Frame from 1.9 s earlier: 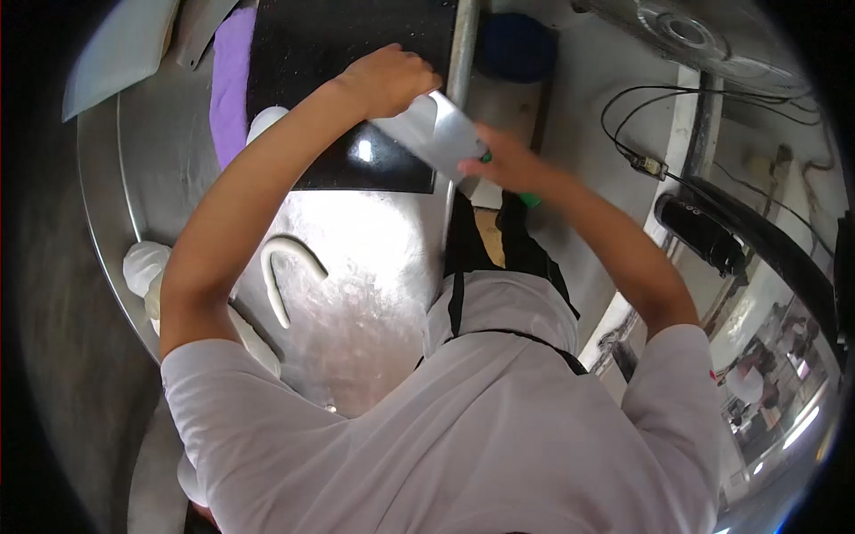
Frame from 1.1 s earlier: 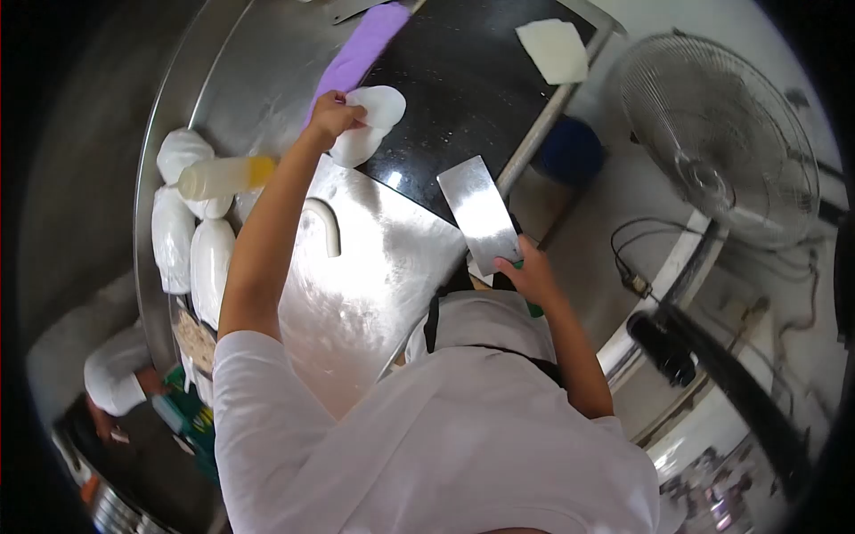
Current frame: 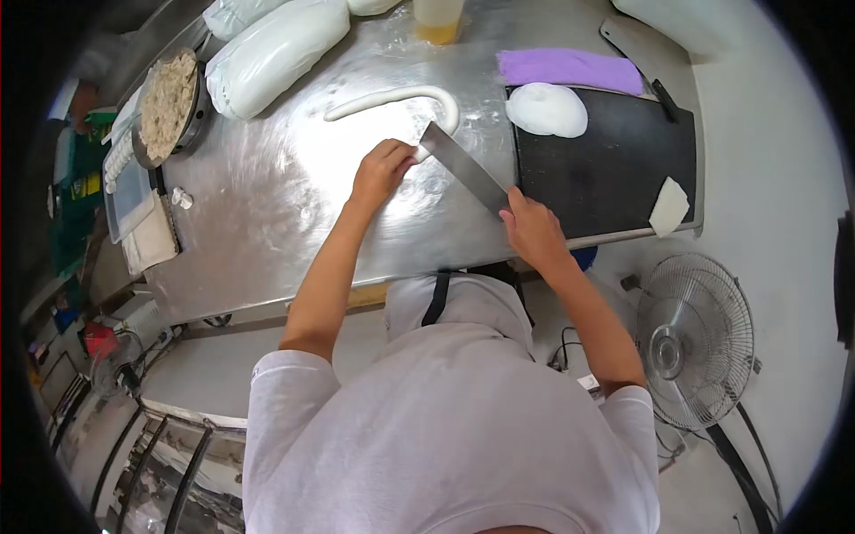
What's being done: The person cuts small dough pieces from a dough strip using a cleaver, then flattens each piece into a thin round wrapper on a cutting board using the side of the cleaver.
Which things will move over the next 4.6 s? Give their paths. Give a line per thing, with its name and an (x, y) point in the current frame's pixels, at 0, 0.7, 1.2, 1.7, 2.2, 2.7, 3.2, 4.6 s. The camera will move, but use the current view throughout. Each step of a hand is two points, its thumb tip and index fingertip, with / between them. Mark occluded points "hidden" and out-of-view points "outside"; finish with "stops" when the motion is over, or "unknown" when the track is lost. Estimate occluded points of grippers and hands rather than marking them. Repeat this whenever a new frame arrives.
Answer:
green-handled cleaver: (466, 170) (599, 257) (679, 266) (685, 226) (583, 290) (563, 232) (595, 209) (578, 218)
white dough piece: (419, 154) (578, 217) stops
left hand: (414, 159)/(414, 149) (573, 222)/(580, 218) (611, 237)/(625, 207) (603, 249)/(618, 218) (652, 201)/(652, 182) (576, 248)/(609, 217) (606, 223)/(642, 202) (575, 242)/(622, 234)
right hand: (502, 214)/(512, 204) (572, 289)/(581, 288) (664, 289)/(655, 283) (669, 234)/(656, 241) (574, 308)/(557, 320) (553, 257)/(560, 254) (564, 249)/(587, 240) (547, 250)/(566, 248)

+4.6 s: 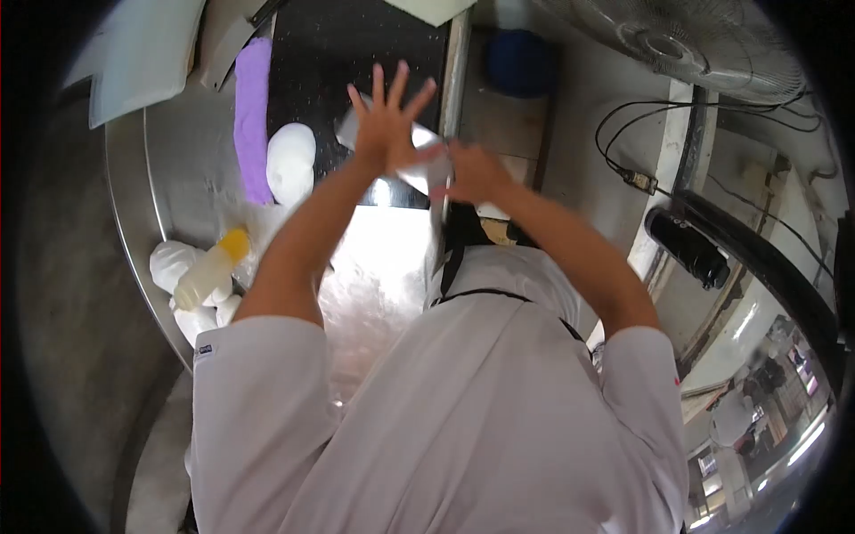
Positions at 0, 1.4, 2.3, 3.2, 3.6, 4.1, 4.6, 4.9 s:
green-handled cleaver: (405, 146) (412, 115) (410, 90) (401, 90) (405, 61) (437, 163) (451, 218) (435, 195)
white dough piece: (400, 148) (400, 148) (400, 148) (400, 148) (400, 148) (400, 152) (316, 119) (292, 138)
left hand: (440, 146)/(436, 82) (449, 104)/(415, 46) (445, 77)/(410, 21) (429, 89)/(415, 19) (416, 62)/outside (390, 130)/(400, 126) (307, 122)/(302, 113) (287, 146)/(274, 139)
right hand: (433, 195)/(449, 154) (462, 155)/(463, 109) (453, 120)/(457, 74) (430, 140)/(452, 92) (435, 71)/(442, 54) (452, 194)/(458, 172) (478, 264)/(489, 243) (470, 241)/(481, 221)

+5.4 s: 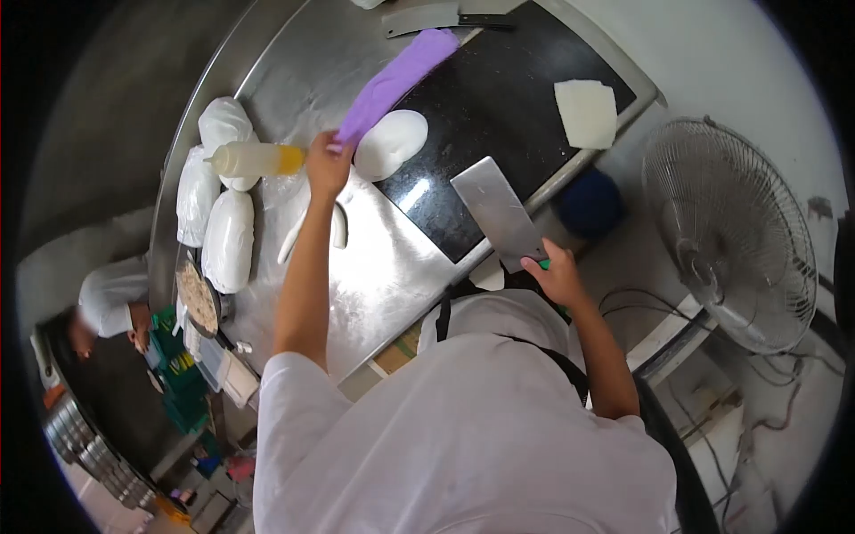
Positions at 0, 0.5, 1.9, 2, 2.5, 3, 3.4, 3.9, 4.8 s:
green-handled cleaver: (498, 214) (389, 240) (595, 234) (597, 213) (589, 122) (594, 156) (564, 265) (493, 212) (491, 196)
left hand: (353, 145)/(338, 133) (340, 261)/(327, 255) (473, 197)/(485, 164) (478, 195)/(488, 166) (536, 198)/(522, 147) (541, 201)/(534, 154) (528, 199)/(523, 153) (520, 214)/(528, 161) (518, 213)/(542, 160)
right hand: (524, 260)/(530, 247) (428, 266)/(434, 250) (578, 276)/(584, 273) (587, 257)/(590, 254) (596, 150)/(599, 163) (596, 183)/(596, 206) (560, 285)/(555, 299) (498, 253)/(524, 232) (483, 249)/(516, 224)

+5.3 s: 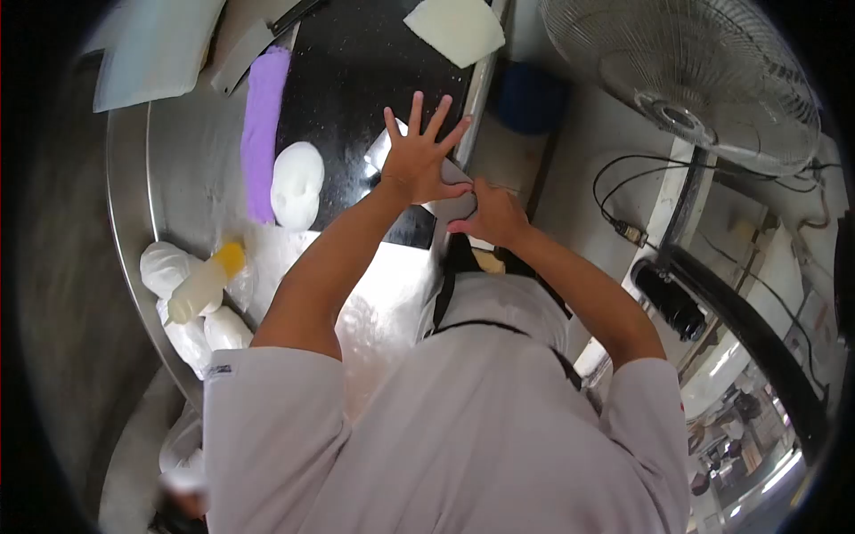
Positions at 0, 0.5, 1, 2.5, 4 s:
green-handled cleaver: (430, 176) (433, 156) (423, 127) (423, 158) (456, 232)
white dough piece: hidden (424, 187) (424, 187) (424, 187) (383, 172)
left hand: (467, 180)/(471, 114) (473, 154)/(461, 91) (463, 120)/(430, 57) (449, 157)/(454, 98) (369, 166)/(378, 148)
right hand: (452, 223)/(469, 173) (465, 209)/(480, 163) (462, 166)/(471, 118) (445, 202)/(468, 154) (486, 273)/(493, 251)

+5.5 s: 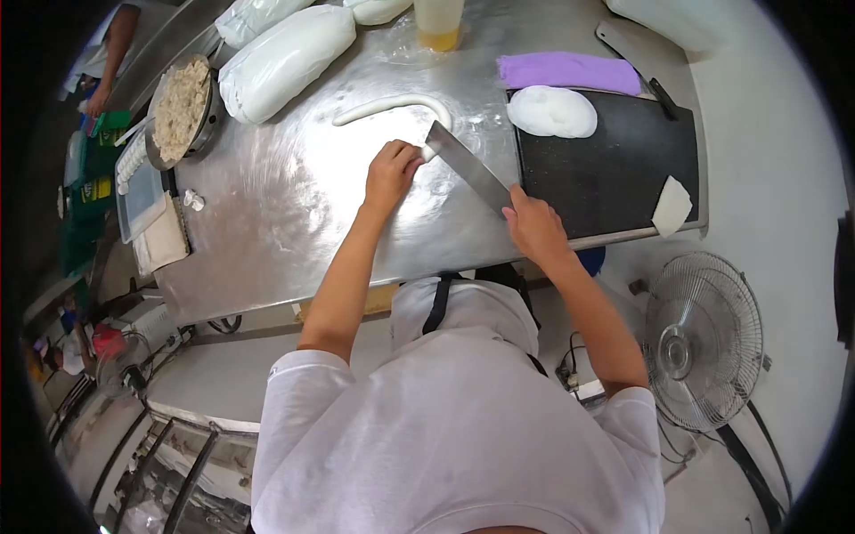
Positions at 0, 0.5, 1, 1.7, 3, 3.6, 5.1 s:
green-handled cleaver: (470, 170) (544, 204) (637, 283) (687, 211) (582, 226) (595, 216) (612, 211)
white dough piece: (426, 154) (481, 156) (596, 226) hidden hidden (608, 229) (608, 229)
left hand: (419, 162)/(418, 149) (474, 154)/(469, 150) (579, 216)/(600, 196) (610, 246)/(625, 212) (591, 242)/(620, 209) (599, 242)/(638, 215) (619, 228)/(652, 202)
right hand: (504, 210)/(513, 201) (531, 251)/(545, 248) (617, 307)/(614, 306) (676, 227)/(663, 232) (565, 263)/(585, 258) (569, 253)/(590, 252) (599, 250)/(622, 235)

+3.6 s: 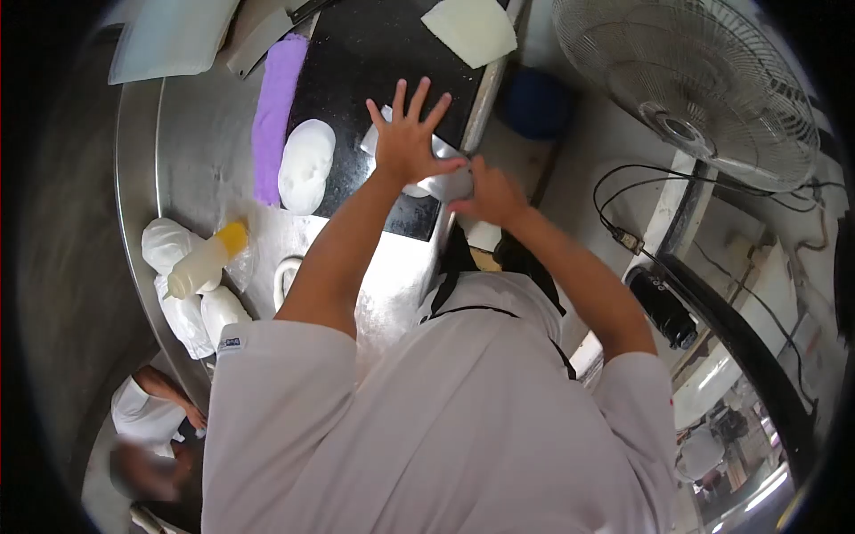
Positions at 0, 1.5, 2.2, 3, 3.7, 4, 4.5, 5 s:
green-handled cleaver: (425, 160) (426, 137) (436, 130) (444, 128) (428, 150) (433, 126) (446, 86) (424, 229)
left hand: (461, 163)/(449, 96) (457, 126)/(436, 70) (472, 130)/(448, 66) (478, 122)/(452, 57) (459, 155)/(466, 93) (460, 129)/(470, 70) (423, 155)/(457, 135) (404, 164)/(411, 155)
right hand: (451, 211)/(473, 172) (465, 174)/(469, 124) (475, 170)/(481, 121) (480, 165)/(489, 121) (450, 194)/(473, 148) (454, 178)/(473, 131) (463, 129)/(473, 104) (454, 265)/(462, 244)

